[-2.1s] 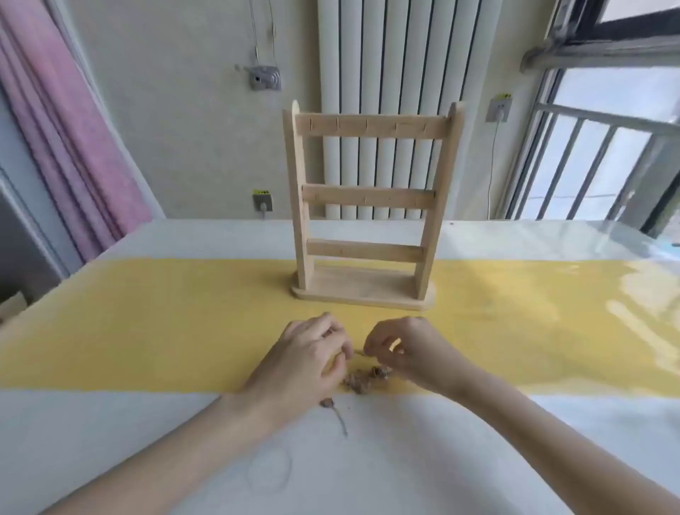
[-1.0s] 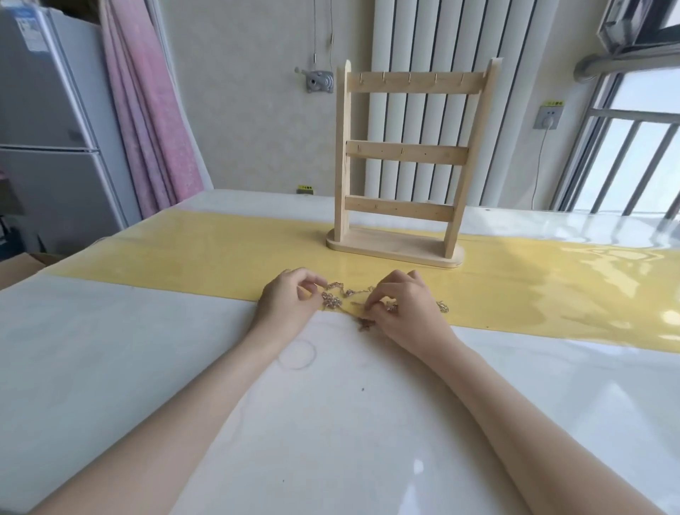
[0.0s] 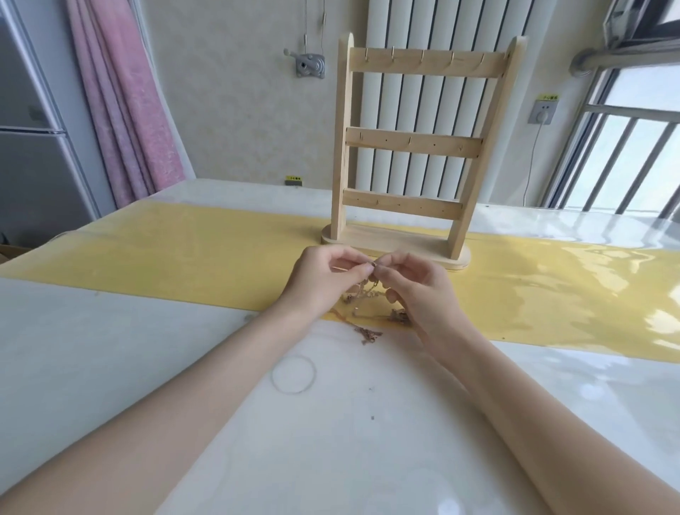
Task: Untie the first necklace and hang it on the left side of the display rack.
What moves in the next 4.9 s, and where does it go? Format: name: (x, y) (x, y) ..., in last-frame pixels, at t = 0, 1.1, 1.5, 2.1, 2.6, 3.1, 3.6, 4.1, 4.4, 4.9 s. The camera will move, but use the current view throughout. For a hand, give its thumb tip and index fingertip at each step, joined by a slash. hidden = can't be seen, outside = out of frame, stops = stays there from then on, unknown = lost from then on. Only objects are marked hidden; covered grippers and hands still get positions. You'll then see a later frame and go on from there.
silver twisted chain necklace: (371, 276) (357, 274) (361, 282) (362, 290) (355, 283) (350, 274) (356, 290) (345, 270) (361, 255) (360, 264)
left hand: (371, 265)/(375, 263) (354, 261)/(359, 265) (354, 268)/(353, 268) (358, 276)/(363, 284) (346, 280)/(348, 283) (345, 261)/(345, 265) (356, 291)/(354, 291) (331, 250)/(334, 253) (342, 243)/(339, 248) (321, 230)/(323, 234)
right hand: (373, 269)/(374, 270) (358, 278)/(358, 284) (367, 274)/(368, 278) (365, 272)/(361, 278) (373, 262)/(372, 272) (379, 269)/(376, 269) (360, 289)/(358, 300) (372, 257)/(371, 267) (389, 255)/(383, 263) (405, 257)/(411, 267)

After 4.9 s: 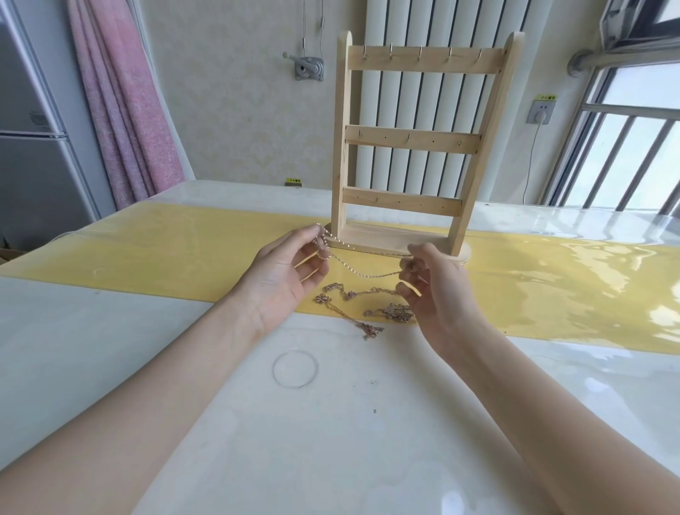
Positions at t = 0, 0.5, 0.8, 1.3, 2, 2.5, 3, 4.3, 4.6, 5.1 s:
silver twisted chain necklace: (361, 259) (353, 275) (358, 266) (371, 281) (376, 289) (375, 275) (364, 279) (360, 286) (359, 286) (367, 272)
left hand: (322, 226)/(323, 230) (355, 251)/(362, 260) (352, 252)/(347, 262) (369, 274)/(374, 268) (376, 278)/(385, 276) (353, 260)/(363, 264) (358, 275)/(362, 270) (366, 264)/(369, 268) (366, 258)/(370, 261) (355, 261)/(361, 269)
right hand: (406, 252)/(412, 261) (355, 277)/(353, 280) (379, 255)/(372, 268) (375, 255)/(372, 269) (374, 254)/(371, 266) (396, 252)/(388, 253) (370, 273)/(373, 283) (359, 278)/(360, 292) (360, 275)/(369, 277) (383, 267)/(388, 269)

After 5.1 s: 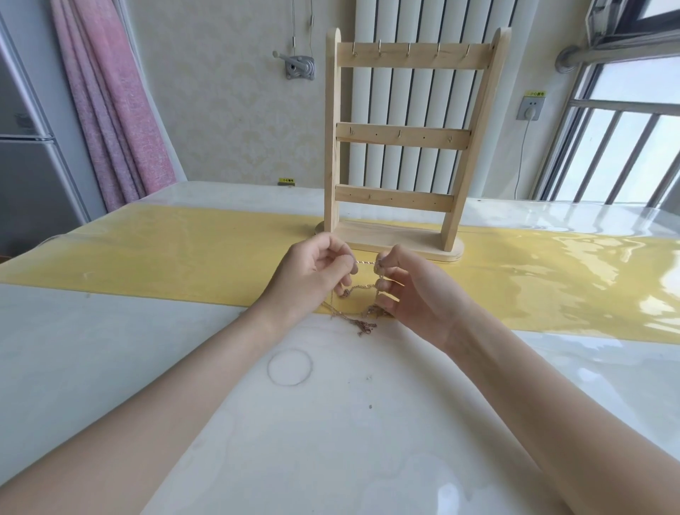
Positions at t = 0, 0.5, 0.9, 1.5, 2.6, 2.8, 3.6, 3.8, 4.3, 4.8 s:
silver twisted chain necklace: (360, 269) (367, 283) (365, 287) (364, 294) (356, 266) (353, 267) (359, 253) (359, 261) (353, 191) (357, 107)
left hand: (348, 258)/(354, 265) (367, 273)/(363, 272) (365, 278)/(362, 276) (355, 286)/(352, 284) (331, 231)/(314, 228) (309, 224)/(297, 214) (341, 239)/(342, 255) (356, 226)/(363, 249) (341, 96)/(357, 112) (340, 48)/(357, 63)
right hand: (376, 264)/(381, 265) (367, 271)/(367, 279) (367, 275)/(375, 289) (359, 280)/(365, 291) (379, 262)/(393, 268) (389, 255)/(397, 261) (387, 250)/(397, 247) (335, 285)/(342, 272) (354, 111)/(358, 130) (362, 3)/(363, 22)

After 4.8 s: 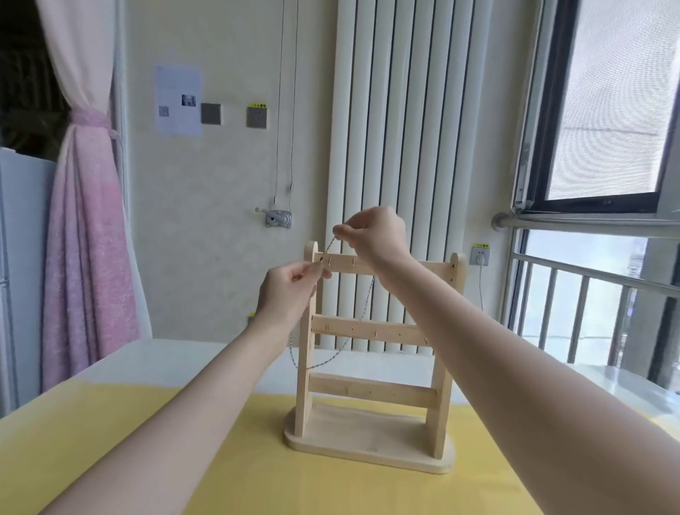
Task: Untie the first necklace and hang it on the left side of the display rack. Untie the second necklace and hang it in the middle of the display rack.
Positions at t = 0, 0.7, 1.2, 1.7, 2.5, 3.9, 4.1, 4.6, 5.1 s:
silver twisted chain necklace: (334, 303) (339, 316) (324, 312) stops
left hand: (318, 262)/(334, 276) (322, 301)/(336, 318) (328, 427)/(330, 425) outside outside outside outside outside outside
right hand: (338, 229)/(339, 241) (347, 286)/(350, 298) (356, 409)/(347, 414) outside outside outside outside outside outside

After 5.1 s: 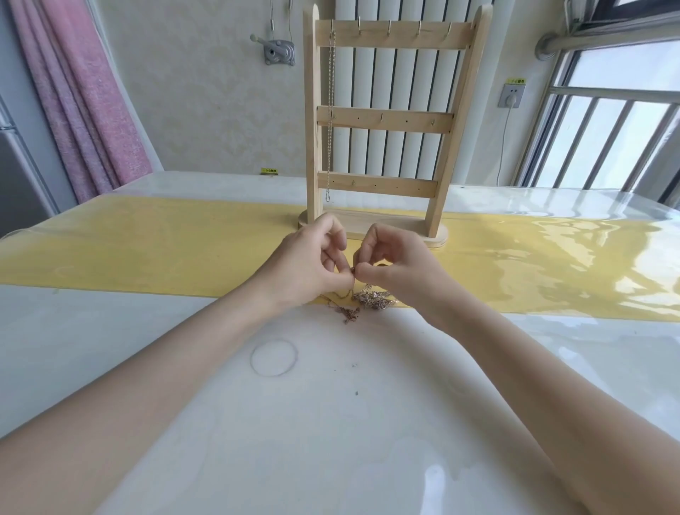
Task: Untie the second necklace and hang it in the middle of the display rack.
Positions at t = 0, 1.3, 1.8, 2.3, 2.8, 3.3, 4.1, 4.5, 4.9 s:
thin gold pendant necklace: (351, 284) (345, 274) (360, 281) (344, 269) (348, 276) (353, 284) (365, 275) (354, 280) (367, 276)
left hand: (346, 274)/(342, 251) (345, 252)/(334, 239) (358, 277)/(356, 249) (346, 242)/(334, 229) (352, 250)/(343, 237) (352, 276)/(353, 272) (360, 263)/(365, 267) (356, 252)/(355, 257) (365, 264)/(372, 258)
right hand: (356, 275)/(363, 265) (346, 267)/(354, 273) (362, 266)/(368, 272) (355, 249)/(354, 252) (352, 256)/(356, 266) (353, 278)/(361, 284) (363, 252)/(378, 265) (360, 270)/(370, 282) (370, 247)/(379, 261)

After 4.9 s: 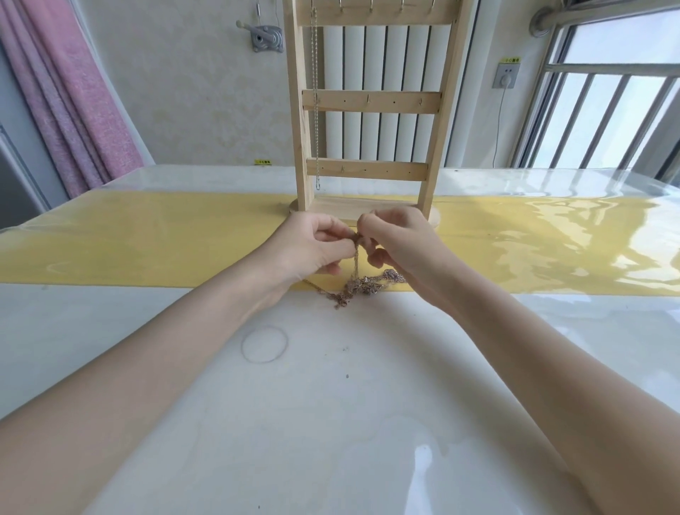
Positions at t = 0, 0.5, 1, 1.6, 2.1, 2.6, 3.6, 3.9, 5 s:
thin gold pendant necklace: (356, 260) (347, 266) (343, 246) (335, 251) (341, 260) (342, 249) (347, 258) (339, 245) (338, 252)
left hand: (355, 249)/(361, 242) (346, 238)/(351, 252) (350, 233)/(349, 233) (332, 226)/(330, 225) (342, 249)/(339, 245) (335, 239)/(334, 236) (338, 251)/(330, 241) (325, 233)/(323, 228) (332, 234)/(327, 226)
right hand: (358, 231)/(368, 245) (350, 260)/(357, 268) (355, 231)/(367, 237) (345, 245)/(361, 222) (355, 241)/(365, 241) (359, 231)/(359, 233) (355, 238)/(356, 241) (343, 252)/(348, 256) (350, 231)/(349, 236)

